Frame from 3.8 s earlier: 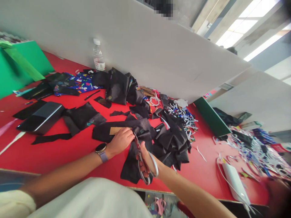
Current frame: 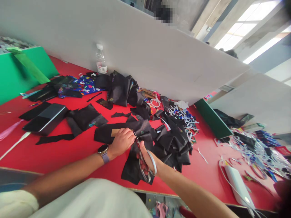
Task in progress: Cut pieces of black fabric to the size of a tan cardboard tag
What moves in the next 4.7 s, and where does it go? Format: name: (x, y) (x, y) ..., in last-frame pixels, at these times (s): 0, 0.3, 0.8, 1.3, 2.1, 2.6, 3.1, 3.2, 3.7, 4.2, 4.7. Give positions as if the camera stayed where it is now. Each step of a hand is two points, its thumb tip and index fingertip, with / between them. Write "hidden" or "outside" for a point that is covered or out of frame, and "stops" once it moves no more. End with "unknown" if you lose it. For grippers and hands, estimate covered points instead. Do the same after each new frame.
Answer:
left hand: (135, 139)/(133, 140) (135, 139)/(134, 140) (136, 139)/(134, 140) (133, 142)/(131, 131) (133, 138)/(132, 140) (133, 138)/(132, 141) (133, 138)/(132, 140) (133, 138)/(132, 140) (134, 138)/(133, 141) (133, 138)/(133, 140) (132, 139)/(132, 135)

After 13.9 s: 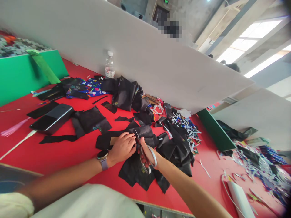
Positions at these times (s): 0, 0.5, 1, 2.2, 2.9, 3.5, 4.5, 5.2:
silver scissors: (141, 150) (142, 150) (142, 151) (141, 151) (141, 151) (149, 151) (152, 133) (130, 136)
black fabric piece: (132, 132) (132, 132) (132, 132) (132, 132) (131, 132) (128, 133) (124, 133) (118, 136)
tan cardboard tag: (114, 140) (113, 140) (113, 140) (113, 141) (113, 141) (116, 139) (120, 140) (120, 140)
left hand: (135, 144)/(136, 144) (135, 143)/(135, 143) (135, 143)/(135, 144) (135, 145)/(135, 144) (135, 144)/(135, 144) (136, 146)/(135, 144) (115, 132)/(112, 133) (112, 131)/(108, 134)
right hand: (143, 136)/(139, 152) (143, 138)/(139, 154) (143, 138)/(139, 154) (142, 138)/(139, 154) (141, 139)/(139, 154) (145, 145)/(146, 159) (150, 137)/(154, 132) (133, 141)/(132, 133)

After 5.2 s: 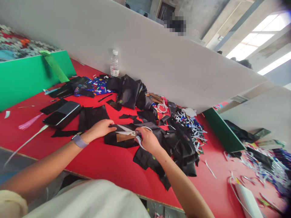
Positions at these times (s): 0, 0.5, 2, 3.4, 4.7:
silver scissors: (134, 133) (132, 136) (147, 130) (140, 126) (140, 125)
black fabric piece: (123, 133) (121, 135) (131, 121) (128, 120) (132, 122)
tan cardboard tag: (124, 137) (124, 137) (124, 137) (131, 131) (130, 127)
left hand: (117, 128)/(113, 130) (115, 131)/(112, 130) (126, 111)/(128, 113) (130, 128)/(124, 130) (131, 126)/(133, 125)
right hand: (137, 139)/(136, 131) (135, 138)/(132, 132) (144, 132)/(148, 131) (136, 129)/(141, 127) (138, 128)/(142, 125)

